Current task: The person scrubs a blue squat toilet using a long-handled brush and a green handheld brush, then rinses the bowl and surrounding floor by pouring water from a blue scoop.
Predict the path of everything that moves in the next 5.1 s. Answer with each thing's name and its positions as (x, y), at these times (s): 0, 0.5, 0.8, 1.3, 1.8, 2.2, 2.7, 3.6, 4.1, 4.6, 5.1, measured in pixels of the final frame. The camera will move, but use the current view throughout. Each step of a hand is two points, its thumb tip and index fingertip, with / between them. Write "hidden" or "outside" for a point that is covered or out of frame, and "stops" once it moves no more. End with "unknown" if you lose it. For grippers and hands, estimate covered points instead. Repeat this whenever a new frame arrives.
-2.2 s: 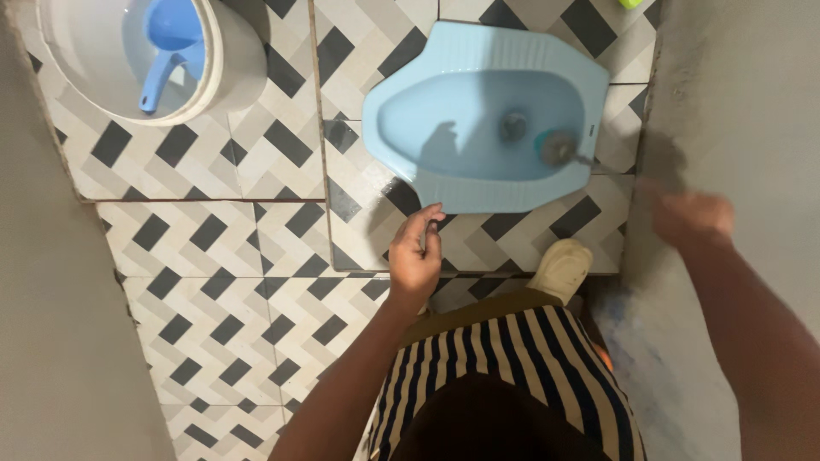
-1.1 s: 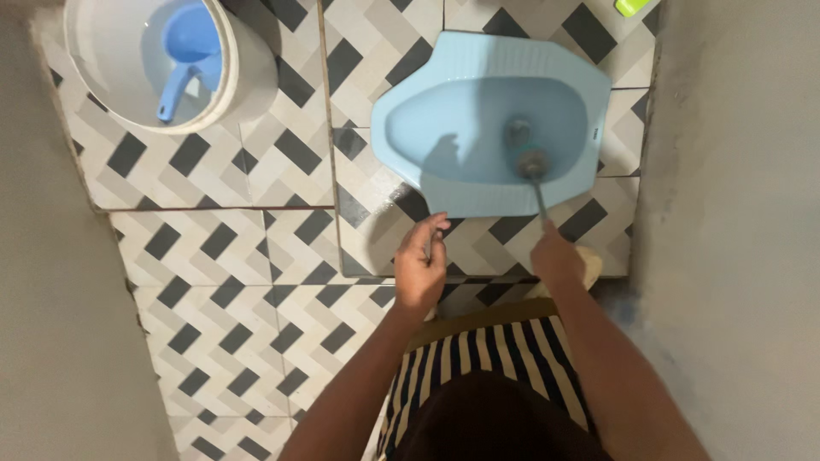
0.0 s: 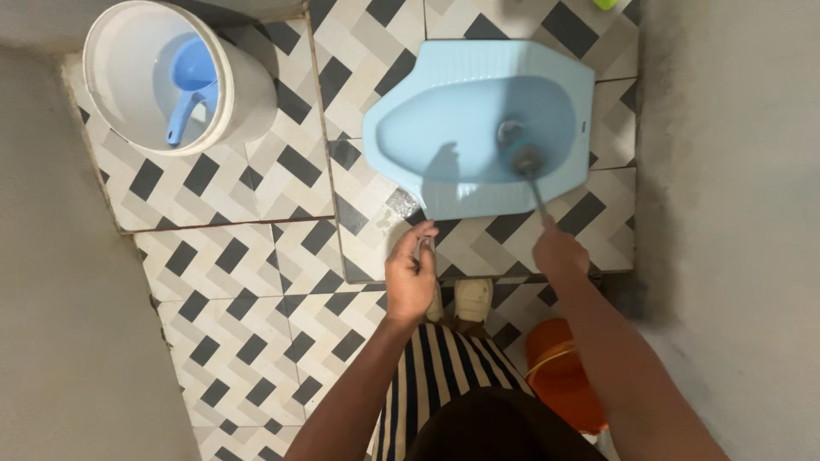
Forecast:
gray long-handled toilet brush: (534, 187) (440, 180) (482, 170) (477, 168) (424, 162) (436, 148) (502, 123) (404, 157) (442, 162) (444, 172) (402, 189)
left hand: (428, 244)/(432, 222) (430, 229)/(435, 207) (394, 216)/(399, 195) (337, 200)/(348, 180) (343, 194)/(357, 177) (356, 184)/(371, 164) (374, 178)/(388, 158) (357, 143)/(375, 130) (323, 137)/(345, 127) (314, 155)/(334, 145) (306, 167)/(324, 158)
right hand: (545, 240)/(546, 211) (466, 247)/(469, 215) (483, 229)/(491, 206) (457, 230)/(475, 212) (400, 234)/(420, 216) (404, 209)/(422, 197) (472, 164)/(479, 160) (359, 206)/(379, 197) (393, 192)/(410, 192) (396, 214)/(417, 212) (360, 259)/(391, 234)

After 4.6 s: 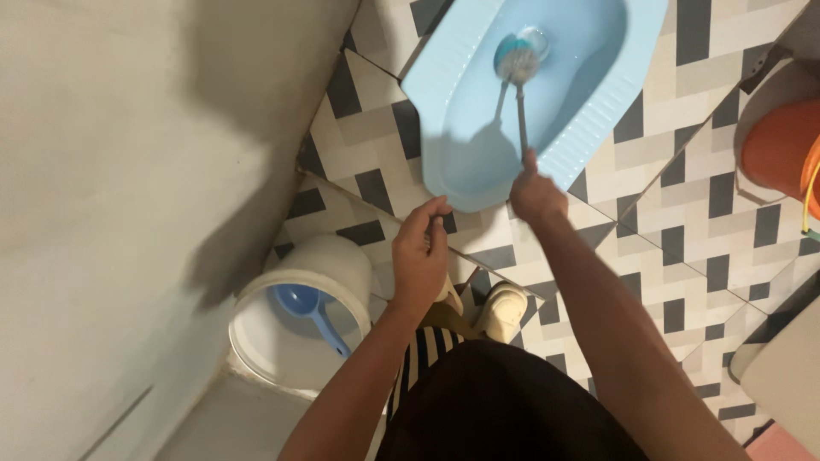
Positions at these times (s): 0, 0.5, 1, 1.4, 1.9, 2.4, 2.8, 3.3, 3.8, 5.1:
gray long-handled toilet brush: (520, 97) (505, 152) (486, 182) (539, 114) (583, 80) (516, 128) (488, 159) (535, 51) (499, 117) (510, 167)
left hand: (439, 223)/(443, 199) (445, 238)/(449, 218) (452, 242)/(457, 220) (462, 229)/(463, 206) (457, 221)/(463, 196) (455, 205)/(461, 180) (441, 187)/(447, 160) (434, 180)/(440, 153) (439, 190)/(443, 164) (450, 225)/(455, 202)
right hand: (523, 176)/(535, 152) (538, 239)/(538, 194) (537, 252)/(527, 214) (561, 195)/(562, 159) (596, 161)/(600, 124) (535, 218)/(541, 173) (499, 243)/(512, 214) (527, 114)/(522, 109) (498, 183)/(505, 169) (549, 256)/(546, 212)

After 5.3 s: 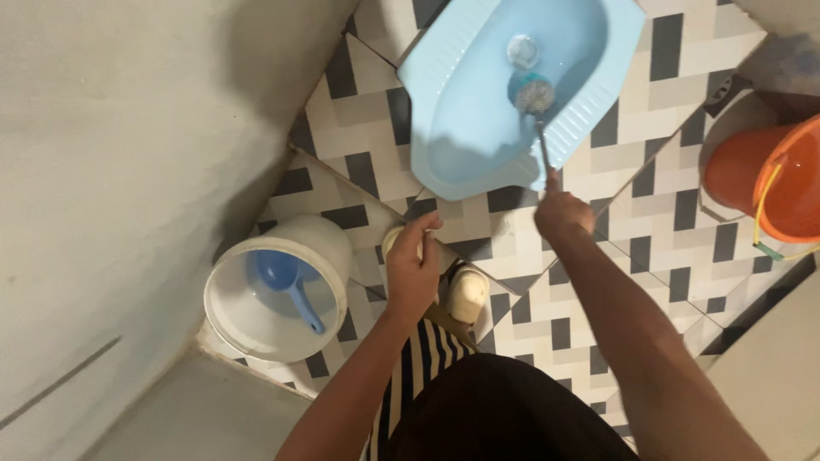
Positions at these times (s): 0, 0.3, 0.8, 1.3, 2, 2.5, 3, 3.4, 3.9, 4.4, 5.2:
gray long-handled toilet brush: (541, 131) (459, 190) (498, 164) (520, 178) (535, 173) (521, 132) (564, 48) (537, 19) (539, 11) stops
left hand: (431, 234)/(435, 215) (432, 244)/(438, 224) (429, 254)/(433, 232) (420, 274)/(424, 246) (401, 230)/(403, 199) (395, 200)/(402, 174) (469, 155)/(469, 126) (522, 111)/(517, 79) outside outside (443, 5)/outside
right hand: (545, 203)/(555, 170) (483, 261)/(482, 224) (504, 236)/(511, 200) (533, 217)/(536, 196) (547, 249)/(547, 241) (543, 167)/(547, 169) (588, 78)/(577, 60) (585, 30)/(570, 14) outside outside outside

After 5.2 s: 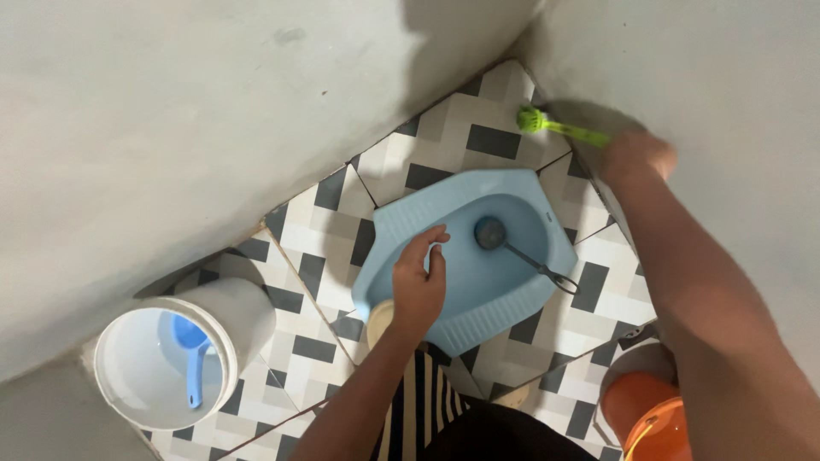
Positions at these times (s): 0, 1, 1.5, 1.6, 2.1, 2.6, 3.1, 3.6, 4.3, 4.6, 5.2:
green scrub brush: (570, 131) (492, 219) (497, 214) (446, 234) (482, 225) (498, 225) (500, 222) (495, 213) (483, 226) (438, 249) (455, 230)
left hand: (437, 248)/(442, 226) (384, 336)/(385, 313) (350, 339)/(354, 316) (348, 338)/(351, 316) (338, 334)/(341, 312) (332, 326)/(338, 305) (333, 324)/(338, 304) (327, 325)/(330, 305) (349, 341)/(353, 319) (349, 337)/(353, 316) (354, 340)/(359, 319)
right hand: (612, 151)/(626, 150) (505, 254)/(515, 233) (512, 254)/(527, 235) (474, 277)/(486, 252) (501, 271)/(516, 249) (511, 276)/(531, 254) (514, 269)/(530, 256) (517, 263)/(532, 242) (510, 277)/(523, 251) (491, 293)/(494, 266) (505, 275)/(511, 248)

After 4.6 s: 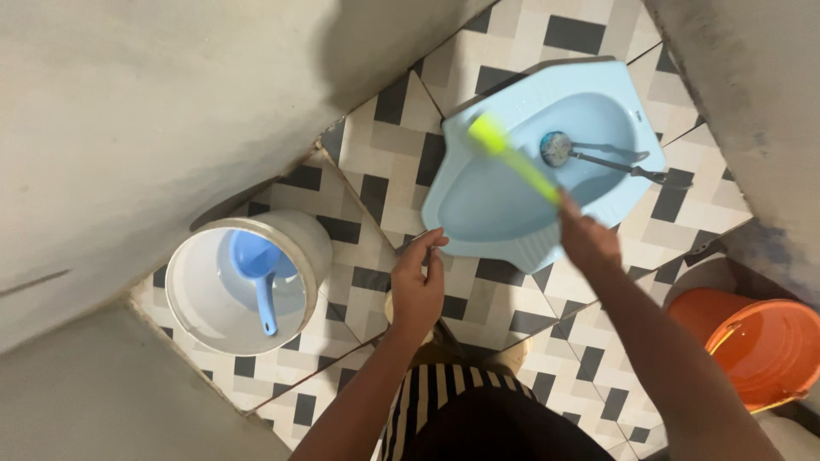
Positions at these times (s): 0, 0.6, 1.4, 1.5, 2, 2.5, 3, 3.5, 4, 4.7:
green scrub brush: (519, 163) (536, 142) (654, 110) (630, 107) (635, 103) (530, 146) (482, 199) (473, 212) (512, 144) (536, 118)
left hand: (436, 253)/(441, 229) (442, 256)/(447, 233) (443, 259)/(447, 235) (447, 256)/(450, 233) (444, 251)/(449, 228) (436, 256)/(440, 231) (439, 266)/(439, 242) (441, 262)/(443, 239) (437, 254)/(441, 229) (428, 236)/(435, 213)
right hand: (562, 218)/(564, 189) (576, 199)/(581, 170) (634, 161)/(657, 143) (615, 160)/(642, 146) (622, 164)/(645, 142) (559, 203)/(564, 173) (548, 232)/(528, 199) (531, 246)/(519, 218) (533, 205)/(545, 176) (542, 182)/(562, 158)

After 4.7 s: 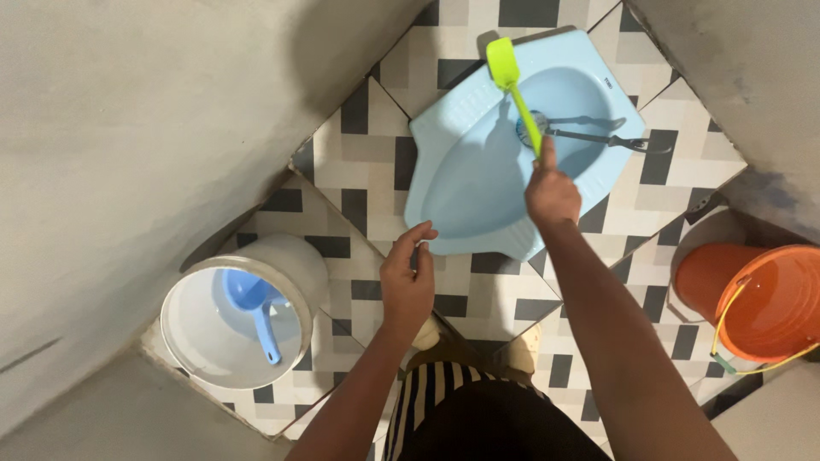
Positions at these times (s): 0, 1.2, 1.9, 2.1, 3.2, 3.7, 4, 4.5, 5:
green scrub brush: (520, 104) (459, 175) (455, 228) (490, 247) (507, 285) (526, 275) (603, 226) (604, 216) (620, 198)
left hand: (425, 248)/(429, 224) (410, 265)/(412, 241) (431, 320)/(427, 297) (449, 332)/(444, 309) (449, 369)/(455, 350) (453, 365)/(459, 345) (461, 347)/(467, 326) (512, 315)/(520, 292) (545, 284)/(554, 259)
right hand: (537, 168)/(553, 140) (505, 220)/(503, 188) (500, 274)/(498, 240) (536, 293)/(532, 260) (537, 336)/(540, 305) (555, 330)/(558, 297) (606, 284)/(622, 261) (631, 278)/(642, 255) (649, 260)/(658, 238)

